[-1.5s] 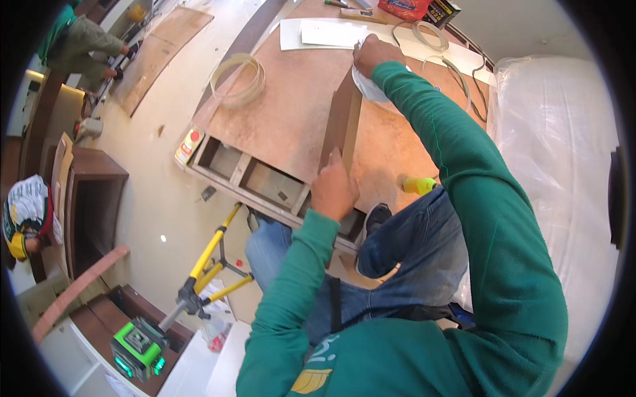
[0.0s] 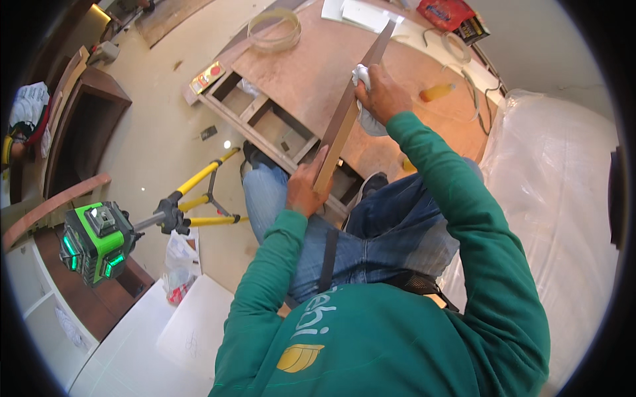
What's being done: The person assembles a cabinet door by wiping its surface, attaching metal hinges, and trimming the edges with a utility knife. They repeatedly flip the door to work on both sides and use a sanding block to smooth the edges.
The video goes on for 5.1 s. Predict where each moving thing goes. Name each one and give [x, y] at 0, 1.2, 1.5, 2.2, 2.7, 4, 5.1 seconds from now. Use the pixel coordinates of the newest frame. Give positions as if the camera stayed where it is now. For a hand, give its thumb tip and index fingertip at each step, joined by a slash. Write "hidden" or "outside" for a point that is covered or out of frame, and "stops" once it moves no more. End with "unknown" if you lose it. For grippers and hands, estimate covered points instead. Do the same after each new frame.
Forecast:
brown and white cabinet door with hinges: [352, 107] [354, 101] [356, 99] [359, 108] [365, 117] [462, 73] [386, 159]
white cloth rag: [367, 104] [387, 63] [373, 103] [400, 97] [383, 158] hidden hidden
left hand: [329, 175]/[325, 148] [326, 180]/[322, 147] [326, 180]/[322, 149] [331, 186]/[330, 151] [341, 193]/[342, 156] outside unknown
right hand: [356, 83]/[367, 75] [375, 45]/[383, 38] [350, 102]/[359, 90] [413, 73]/[416, 76] [386, 96]/[373, 109] [492, 138]/[491, 107] [427, 113]/[407, 110]

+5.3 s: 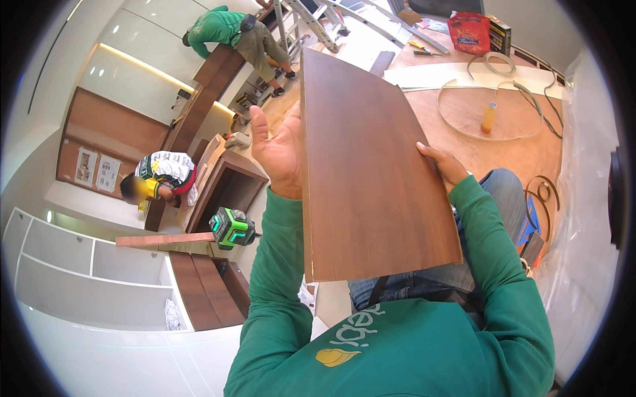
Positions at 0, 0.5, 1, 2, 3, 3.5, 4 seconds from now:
brown and white cabinet door with hinges: [370, 174] [436, 154] [438, 146] [430, 157] [408, 168] [413, 182] [430, 189]
left hand: [253, 105]/[321, 86] [390, 74]/[361, 67] [367, 65]/[348, 78] [427, 125]/[382, 88] [410, 99]/[380, 70] [414, 111]/[411, 109] [428, 121]/[427, 115]
right hand: [421, 141]/[407, 148] [418, 163]/[398, 176] [408, 172]/[386, 191] [415, 176]/[397, 194] [377, 240]/[367, 255] [356, 264]/[344, 278] [376, 253]/[360, 266]

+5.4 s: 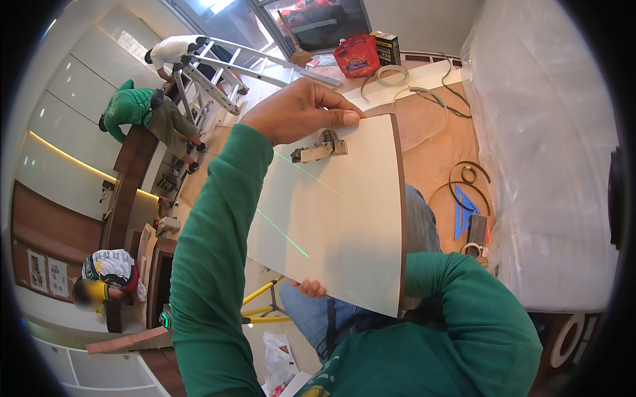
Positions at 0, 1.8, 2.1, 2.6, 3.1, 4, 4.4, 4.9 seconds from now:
brown and white cabinet door with hinges: [328, 208] [284, 213] [301, 199] [316, 192] [306, 189] [305, 194] [307, 194] [302, 202]
white cloth rag: hidden [373, 211] [373, 211] [373, 211] [372, 213] [287, 249] [296, 222] [311, 152]
left hand: [358, 120]/[353, 120] [300, 282]/[286, 275] [303, 254]/[298, 251] [310, 235]/[305, 233] [315, 244]/[304, 231] [320, 242]/[309, 234] [324, 246]/[309, 229] [317, 244]/[303, 229]
right hand: [315, 268]/[304, 285] [314, 204]/[311, 213] [324, 196]/[324, 208] [333, 188]/[330, 197] [371, 217]/[382, 198] [297, 248]/[296, 236] [303, 213]/[306, 203] [302, 138]/[308, 128]

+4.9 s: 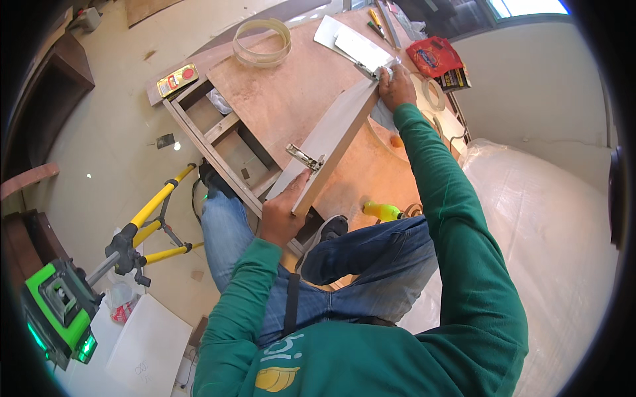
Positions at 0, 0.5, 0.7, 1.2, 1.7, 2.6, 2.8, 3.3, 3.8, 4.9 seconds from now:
brown and white cabinet door with hinges: [333, 139] [338, 147] [336, 143] [338, 143] [334, 146] [350, 136] [347, 134] [345, 133] [349, 140] [340, 142]
white cloth rag: [385, 99] [386, 133] [396, 108] [377, 137] [399, 95] [296, 183] [271, 207] [318, 130] [328, 164] [328, 164]
left hand: [305, 200]/[307, 171] [313, 213]/[316, 177] [315, 210]/[314, 177] [312, 206]/[317, 176] [314, 211]/[315, 176] [304, 189]/[305, 170] [297, 179]/[299, 166] [299, 190]/[287, 183] [293, 195]/[276, 188] [217, 256]/[212, 251]
right hand: [381, 72]/[391, 71] [383, 100]/[391, 97] [394, 76]/[403, 74] [381, 101]/[391, 98] [397, 67]/[409, 69] [300, 231]/[310, 209] [330, 233]/[340, 216] [388, 159]/[401, 145] [371, 143]/[366, 146] [352, 142]/[350, 141]

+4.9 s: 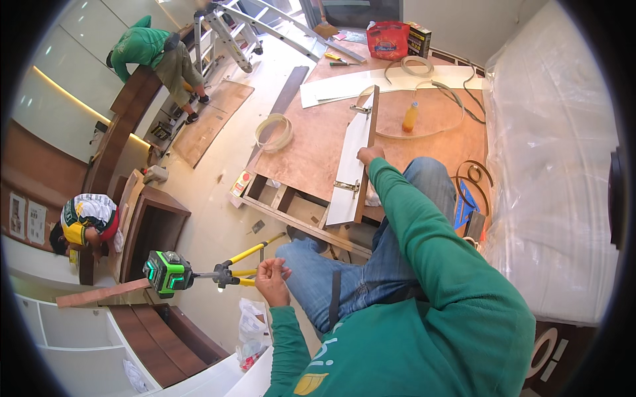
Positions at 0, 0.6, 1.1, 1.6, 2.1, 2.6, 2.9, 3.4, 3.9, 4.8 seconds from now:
brown and white cabinet door with hinges: [355, 159] [298, 124] [272, 77] [296, 112] [304, 118] [316, 117] [314, 120] [315, 121] [311, 113] [316, 105]
yellow utility knife: [334, 58] [334, 58] [334, 58] [334, 58] [334, 58] [334, 58] [334, 58] [342, 56] [353, 54] [364, 93]
left hand: [275, 259]/[274, 259] [226, 115]/[225, 126] [252, 86]/[231, 84] [291, 121]/[276, 121] [299, 129]/[286, 128] [303, 125]/[297, 118] [300, 129]/[297, 121] [301, 128]/[298, 120] [303, 121]/[295, 116] [313, 105]/[306, 103]
right hand: [360, 153]/[363, 154] [357, 131]/[344, 118] [370, 166]/[372, 146] [380, 169]/[379, 157] [372, 158]/[381, 164] [348, 74]/[351, 67] [336, 66]/[339, 60] [337, 58]/[340, 53] [357, 63]/[359, 63] [364, 87]/[362, 89]

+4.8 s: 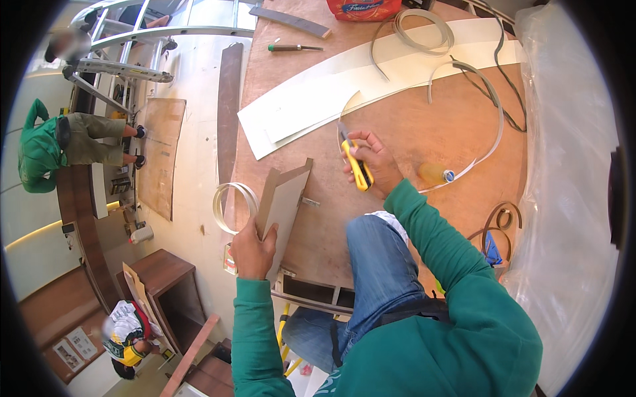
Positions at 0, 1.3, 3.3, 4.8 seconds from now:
brown and white cabinet door with hinges: [278, 218] [260, 226] [262, 230] [263, 217]
yellow utility knife: [355, 162] [324, 196] [328, 188] [302, 172]
left hand: [275, 227]/[262, 220] [239, 166]/[227, 171] [254, 179]/[247, 165] [251, 181]/[245, 168]
right hand: [353, 150]/[347, 141] [320, 205]/[319, 203] [328, 196]/[332, 188] [308, 178]/[313, 176]

